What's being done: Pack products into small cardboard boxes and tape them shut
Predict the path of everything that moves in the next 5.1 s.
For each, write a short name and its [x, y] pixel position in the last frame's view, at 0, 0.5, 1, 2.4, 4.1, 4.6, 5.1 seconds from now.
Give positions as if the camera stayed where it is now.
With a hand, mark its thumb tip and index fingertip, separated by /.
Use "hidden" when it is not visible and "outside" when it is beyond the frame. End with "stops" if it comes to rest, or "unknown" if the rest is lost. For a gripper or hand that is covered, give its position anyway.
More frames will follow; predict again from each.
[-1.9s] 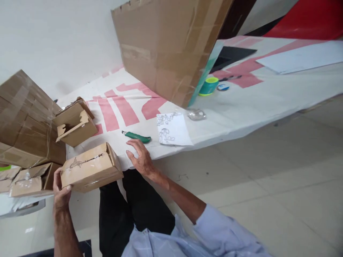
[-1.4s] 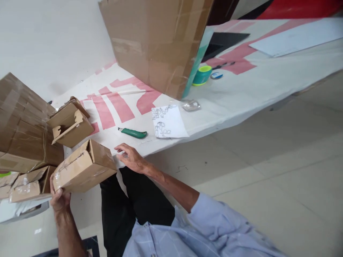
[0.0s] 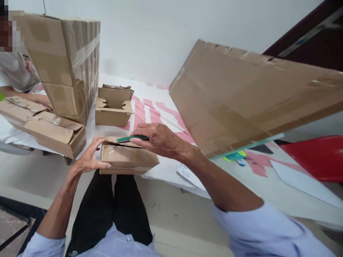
small cardboard box: [128, 156] [127, 153] [128, 148] [128, 154] [147, 155] stops
green utility knife: [131, 138] [180, 142] [156, 148] hidden [169, 157] stops
pale blue and white wipes pack: hidden hidden hidden [123, 152] [123, 111] [125, 109] [131, 95]
left hand: [110, 166]/[109, 141] [108, 162]/[107, 139] [110, 166]/[105, 130] [112, 165]/[106, 133] [116, 108]/[111, 103] unknown
right hand: [131, 140]/[129, 142] [181, 142]/[176, 142] [156, 142]/[151, 139] [128, 159]/[121, 147] [139, 108]/[132, 108] [140, 107]/[133, 109] [151, 97]/[144, 85]

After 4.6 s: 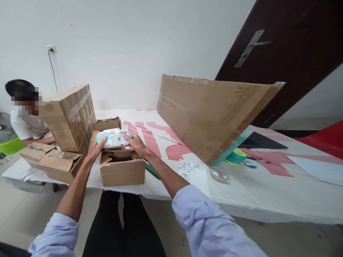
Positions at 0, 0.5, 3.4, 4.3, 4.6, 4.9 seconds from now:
small cardboard box: [123, 168] [123, 168] [137, 167] [110, 141] stops
small cardboard box: [61, 166] [61, 166] [61, 166] [61, 166] [61, 166] [97, 173]
pale blue and white wipes pack: [113, 138] [113, 129] [112, 132] hidden hidden hidden
right hand: [121, 135]/[120, 136] [123, 129]/[121, 120] [152, 154]/[153, 152] [124, 150]/[125, 143] [95, 188]/[102, 156] [112, 181]/[114, 155]

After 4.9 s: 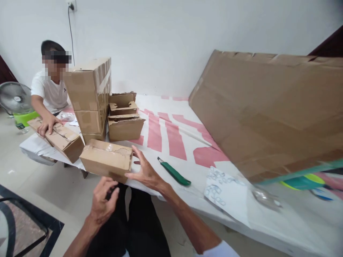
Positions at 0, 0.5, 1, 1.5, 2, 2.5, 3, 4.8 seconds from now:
small cardboard box: [107, 160] [136, 168] [147, 168] [148, 168] [146, 167] [149, 169] [149, 169] hidden
left hand: [116, 188]/[119, 185] [119, 179]/[115, 147] [133, 189]/[126, 148] [141, 191]/[134, 151] [147, 189]/[139, 150] [146, 186]/[139, 152] [145, 185]/[137, 149] unknown
right hand: [125, 174]/[130, 145] [160, 181]/[157, 151] [175, 182]/[165, 159] [166, 165]/[158, 160] [135, 169]/[133, 170] [132, 170]/[129, 170] [133, 165]/[129, 166] [263, 180]/[255, 180]

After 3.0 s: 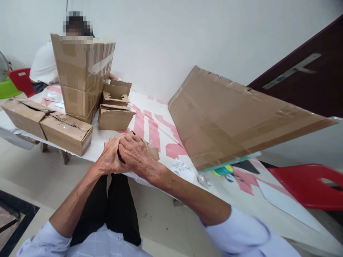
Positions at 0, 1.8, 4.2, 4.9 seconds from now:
small cardboard box: [137, 153] hidden [114, 146] [116, 147]
right hand: [124, 149]/[119, 151] [204, 167]/[200, 167] [202, 177]/[195, 173] [182, 156]/[177, 155]

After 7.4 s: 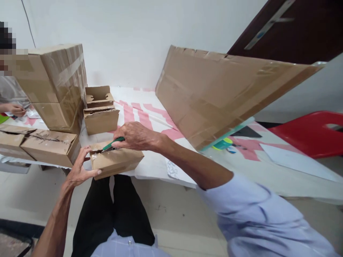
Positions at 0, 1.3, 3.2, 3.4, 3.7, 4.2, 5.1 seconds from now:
small cardboard box: [115, 159] [111, 156] [113, 152] [114, 153] [116, 155] [113, 156] [117, 159]
green utility knife: [113, 144] hidden [149, 156] stops
left hand: [101, 169]/[95, 151] [98, 171]/[94, 144] [98, 163]/[90, 140] unknown
right hand: [113, 144]/[118, 146] [116, 148]/[117, 151] [198, 153]/[198, 153] [201, 158]/[204, 155] [205, 157]/[215, 155] [123, 163]/[119, 155] [119, 161]/[117, 161]

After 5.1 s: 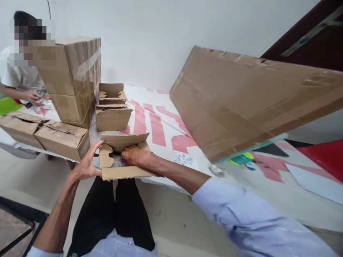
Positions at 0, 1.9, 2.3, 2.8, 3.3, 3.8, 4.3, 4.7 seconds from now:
small cardboard box: [113, 118] [113, 118] [113, 118] [113, 118] [113, 118] [113, 118] [118, 91] [121, 85]
small cardboard box: [125, 158] [124, 154] [124, 154] [125, 160] [122, 146] [108, 130] [112, 108] [116, 101]
bright blue product packet: [118, 161] [117, 108] [117, 94] [114, 123] [113, 124] hidden hidden hidden
open small cardboard box: [111, 94] [111, 94] [111, 94] [111, 94] [111, 94] [111, 94] [121, 78] [123, 75]
left hand: [109, 173]/[105, 140] [109, 107]/[103, 104] [109, 98]/[100, 91] [109, 124]/[105, 121] unknown
right hand: [126, 160]/[124, 160] [126, 105]/[128, 107] [134, 136]/[131, 126] [142, 145]/[134, 144] [134, 129]/[128, 130] [127, 123]/[127, 113] [145, 145]/[143, 137] [149, 154]/[147, 148]

